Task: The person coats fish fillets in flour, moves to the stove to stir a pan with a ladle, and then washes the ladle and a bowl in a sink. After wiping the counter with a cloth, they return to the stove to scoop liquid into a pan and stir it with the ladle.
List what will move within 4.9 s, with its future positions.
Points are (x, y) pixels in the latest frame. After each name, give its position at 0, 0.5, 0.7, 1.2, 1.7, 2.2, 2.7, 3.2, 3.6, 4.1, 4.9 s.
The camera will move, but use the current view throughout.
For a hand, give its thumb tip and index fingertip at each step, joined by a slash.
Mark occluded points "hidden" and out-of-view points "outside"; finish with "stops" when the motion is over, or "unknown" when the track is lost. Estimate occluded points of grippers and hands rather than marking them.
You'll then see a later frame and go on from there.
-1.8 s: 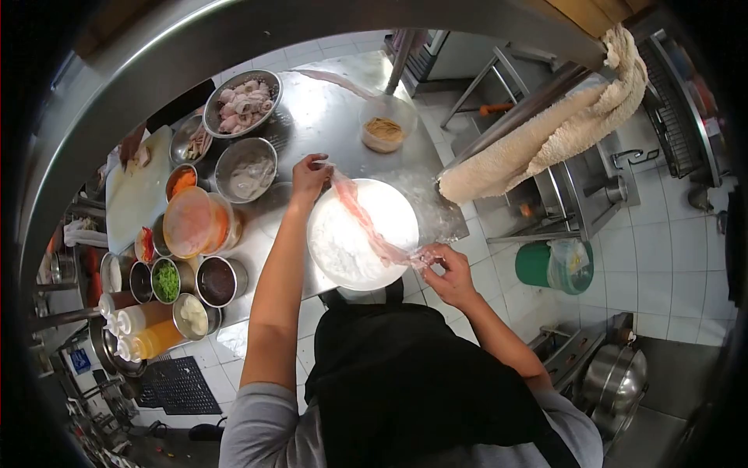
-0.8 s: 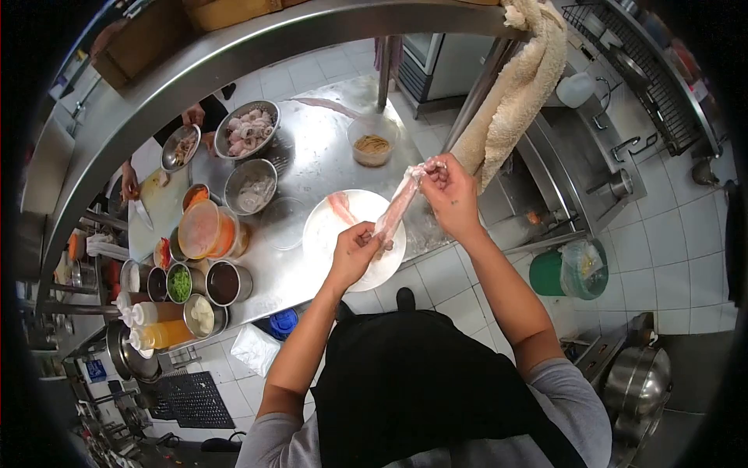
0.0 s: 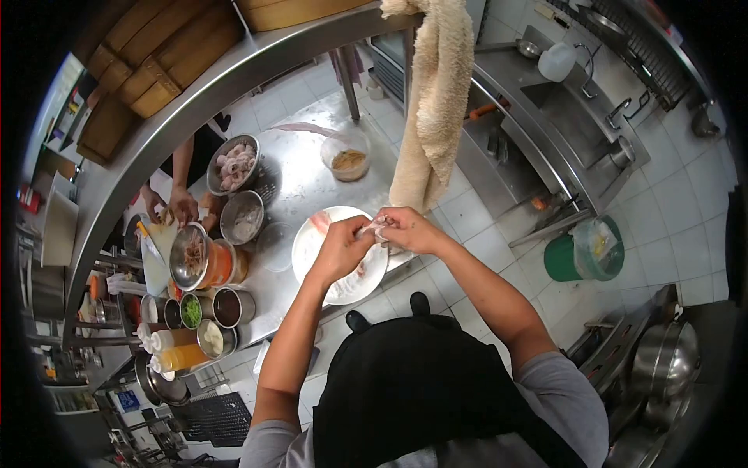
long pink fish fillet: (321, 223) (321, 223) (321, 223) (321, 223) (321, 223) (321, 223) (321, 223) (321, 223) (321, 223) (321, 223) (331, 246)
pale thin fish strip: (372, 228) (363, 228) (356, 229) (273, 260) (253, 279) (266, 258) (337, 239) (336, 240) (342, 241) (345, 251) (345, 254)
short scrap of fish: hidden hidden hidden (350, 188) (331, 164) (316, 144) (303, 128) stops
left hand: (372, 234)/(372, 234) (362, 233)/(365, 232) (349, 236)/(356, 238) (264, 251)/(273, 248) (247, 279)/(247, 275) (264, 259)/(262, 253) (322, 225)/(318, 220) (320, 224)/(314, 213) (356, 268)/(357, 263) (365, 284)/(362, 278) (331, 247)/(333, 239)
right hand: (380, 234)/(372, 231) (370, 230)/(371, 225) (363, 230)/(362, 231) (321, 170)/(322, 174) (285, 118)/(285, 116) (287, 177)/(282, 179) (355, 252)/(353, 247) (352, 248)/(350, 243) (349, 232)/(342, 232) (352, 244)/(345, 244) (359, 271)/(359, 269)

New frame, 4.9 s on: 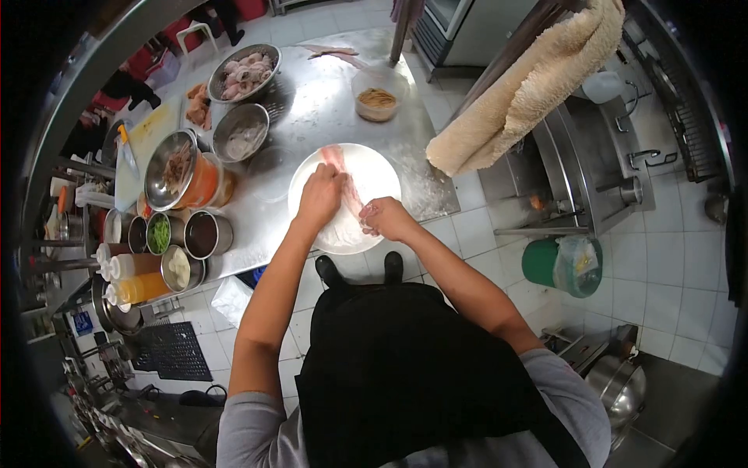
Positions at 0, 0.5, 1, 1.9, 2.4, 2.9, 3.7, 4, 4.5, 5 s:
long pink fish fillet: (348, 187) (349, 196) (352, 201) (356, 214) (356, 214) (356, 214) (356, 214) (356, 214) (356, 214) (347, 181)
small pale piece of shrimp: hidden hidden hidden hidden (238, 141) (320, 203) (322, 185) (318, 195) (322, 188) (361, 210)
left hand: (339, 187)/(343, 178) (340, 177)/(339, 174) (348, 199)/(349, 193) (248, 162)/(242, 157) (248, 165)/(243, 159) (269, 191)/(264, 181) (280, 234)/(276, 223) (330, 244)/(326, 232) (361, 240)/(358, 231) (370, 233)/(368, 232)
right hand: (364, 221)/(363, 219) (365, 221)/(366, 223) (381, 223)/(377, 222) (250, 136)/(252, 132) (241, 143)/(243, 134) (323, 204)/(327, 196) (325, 188)/(325, 182) (322, 193)/(320, 186) (328, 194)/(321, 184) (369, 215)/(360, 206)

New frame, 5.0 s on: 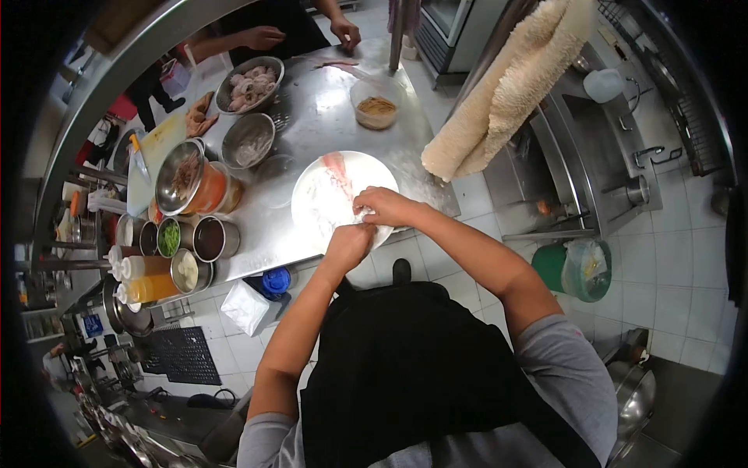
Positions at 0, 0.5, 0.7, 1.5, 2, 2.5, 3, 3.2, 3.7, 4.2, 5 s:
left hand: (369, 237)/(368, 236) (361, 222)/(356, 219) (354, 219)/(350, 215) (356, 225)/(355, 215) (361, 233)/(360, 220) stops

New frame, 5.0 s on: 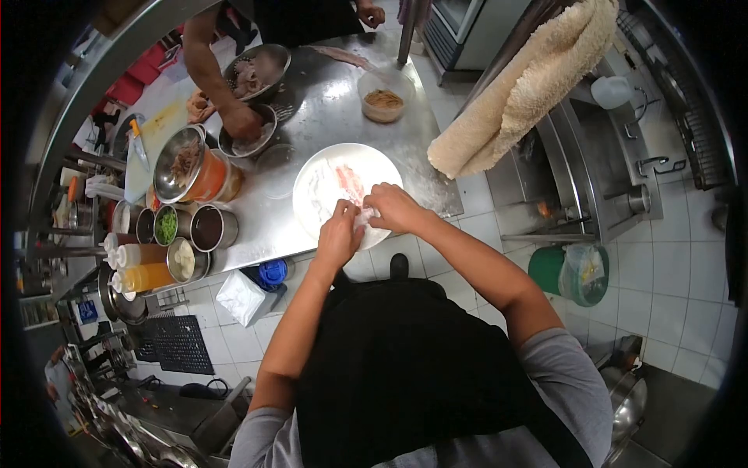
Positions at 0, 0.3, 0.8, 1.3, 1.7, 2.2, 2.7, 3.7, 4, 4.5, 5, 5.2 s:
left hand: (361, 229)/(358, 213) (359, 221)/(357, 206) (362, 224)/(356, 206) (357, 221)/(357, 204) (341, 195)/(344, 184) (338, 192)/(346, 181) (353, 214)/(353, 199) (349, 209)/(348, 196) (345, 208)/(346, 192) (342, 190)/(339, 174) (348, 194)/(348, 191) (348, 193)/(350, 182)
right hand: (374, 221)/(370, 207) (374, 214)/(367, 198) (370, 222)/(366, 205) (372, 216)/(366, 203) (372, 217)/(364, 205) (371, 216)/(362, 203) (367, 212)/(363, 200) (366, 215)/(359, 199) (362, 207)/(357, 191) (363, 176)/(360, 186) (376, 175)/(358, 180) (374, 175)/(353, 181)

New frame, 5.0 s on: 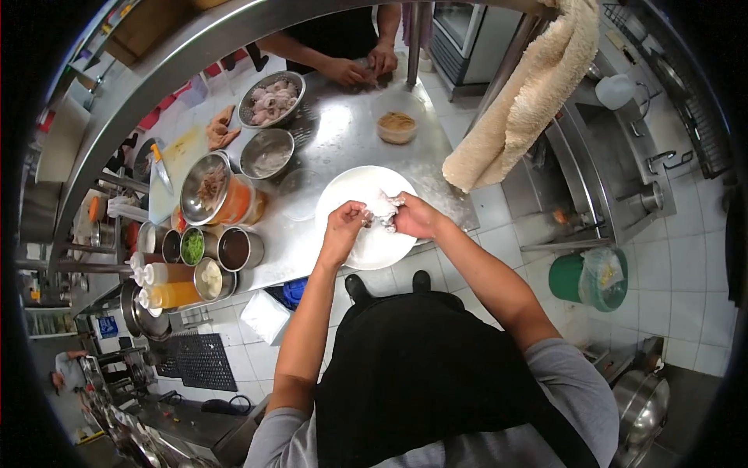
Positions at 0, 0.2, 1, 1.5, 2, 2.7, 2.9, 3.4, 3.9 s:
long pink fish fillet: (382, 209) (381, 211) (378, 218) (372, 224) (345, 227) (326, 219) (326, 213) (329, 220) (344, 198)
wooden toothpick: hidden hidden hidden hidden hidden hidden hidden (394, 111) (366, 202)
left hand: (368, 214)/(369, 211) (368, 214)/(369, 203) (367, 215)/(366, 207) (368, 223)/(375, 218) (337, 224)/(348, 221) (321, 222)/(328, 214) (320, 216)/(327, 208) (322, 222)/(330, 214) (342, 204)/(341, 192)
right hand: (393, 195)/(377, 201) (392, 195)/(372, 202) (389, 202)/(380, 216) (380, 218)/(376, 223) (393, 117)/(395, 111) (398, 118)/(398, 117) (402, 118)/(400, 117) (398, 108)/(401, 107) (380, 209)/(380, 203)

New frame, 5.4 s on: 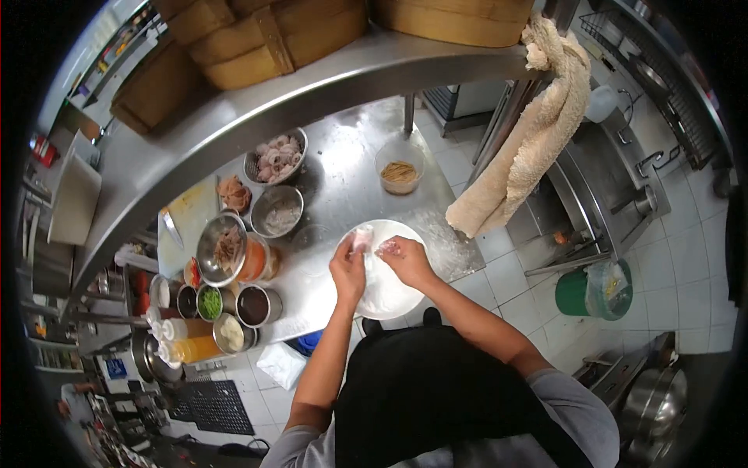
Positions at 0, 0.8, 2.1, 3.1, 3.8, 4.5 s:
white plate of flour: (381, 269) (381, 269) (476, 292) outside outside outside
left hand: (358, 248)/(352, 237) (320, 264)/(316, 278) (442, 283)/(446, 275) outside outside outside
right hand: (383, 253)/(386, 248) (502, 295)/(501, 291) (544, 347)/(533, 327) outside outside outside

